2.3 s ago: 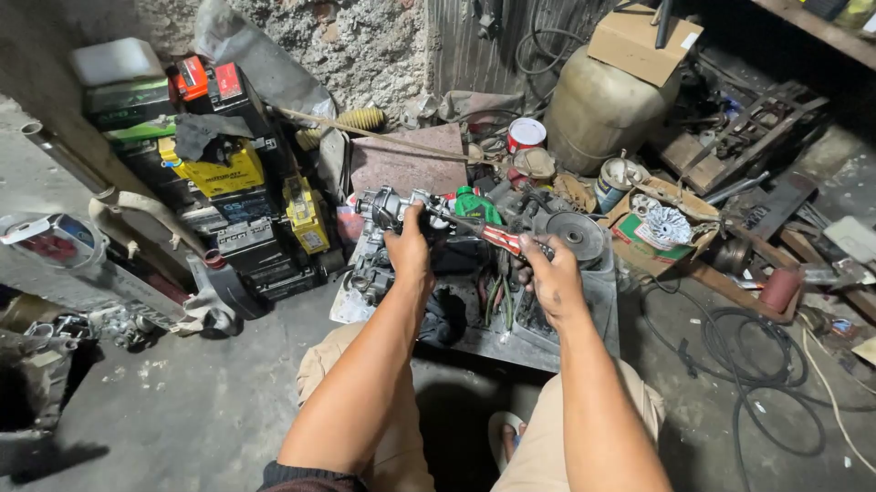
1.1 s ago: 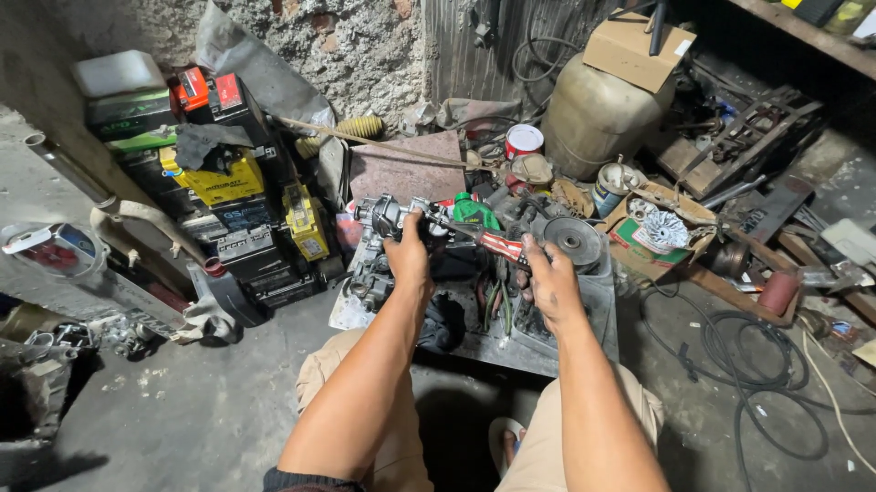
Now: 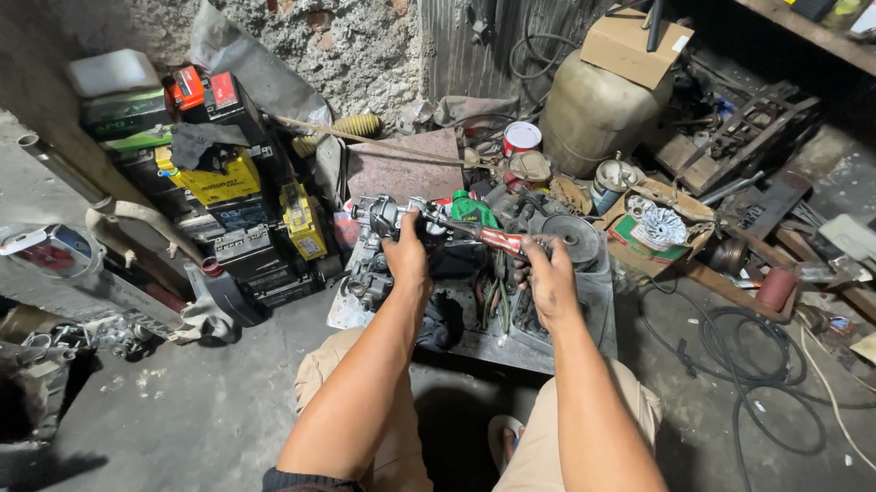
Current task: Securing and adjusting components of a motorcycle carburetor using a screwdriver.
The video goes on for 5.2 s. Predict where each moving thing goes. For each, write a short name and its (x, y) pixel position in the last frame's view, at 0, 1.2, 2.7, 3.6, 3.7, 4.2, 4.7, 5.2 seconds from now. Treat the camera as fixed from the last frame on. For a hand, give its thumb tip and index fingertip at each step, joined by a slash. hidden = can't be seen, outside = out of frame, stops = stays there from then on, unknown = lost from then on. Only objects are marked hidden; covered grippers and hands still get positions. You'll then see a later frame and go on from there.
right hand: (526, 237)/(528, 241) (519, 239)/(524, 241) (524, 240)/(528, 241) (522, 237)/(519, 250) (523, 235)/(521, 246) (529, 238)/(523, 254) (522, 239)/(518, 257) (530, 233)/(522, 246)

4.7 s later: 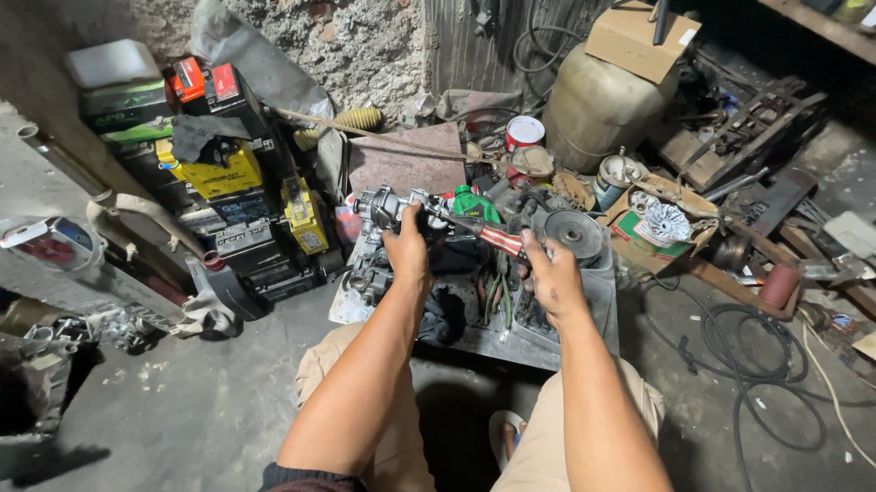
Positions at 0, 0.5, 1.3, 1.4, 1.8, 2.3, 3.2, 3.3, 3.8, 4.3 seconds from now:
right hand: (525, 234)/(520, 253) (533, 229)/(525, 241) (523, 237)/(533, 231) (521, 238)/(533, 230) (528, 235)/(527, 235) (539, 226)/(525, 241) (532, 231)/(532, 234) (543, 228)/(526, 239) (547, 228)/(528, 242) (517, 248)/(533, 229)

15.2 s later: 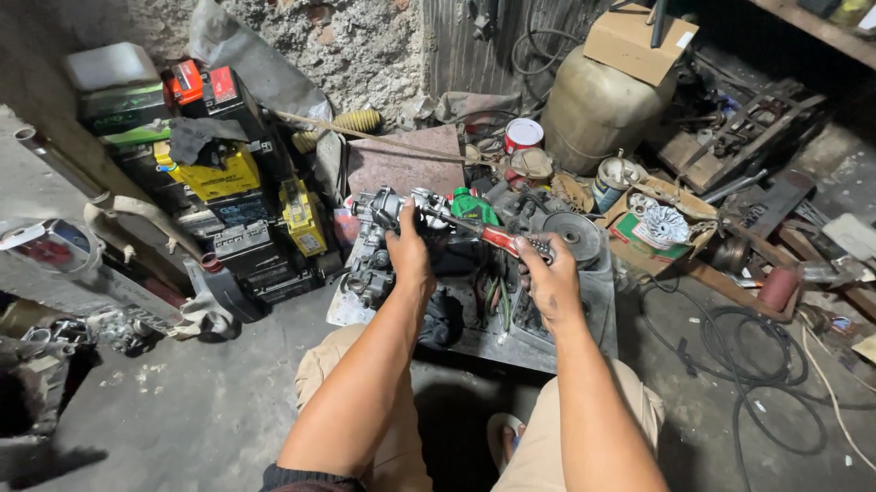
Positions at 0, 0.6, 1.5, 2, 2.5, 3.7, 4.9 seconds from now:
left hand: (406, 208)/(392, 232) (423, 198)/(398, 225) (418, 201)/(407, 225) (416, 198)/(405, 223) (417, 201)/(404, 225) (418, 205)/(405, 229) (417, 208)/(402, 235)

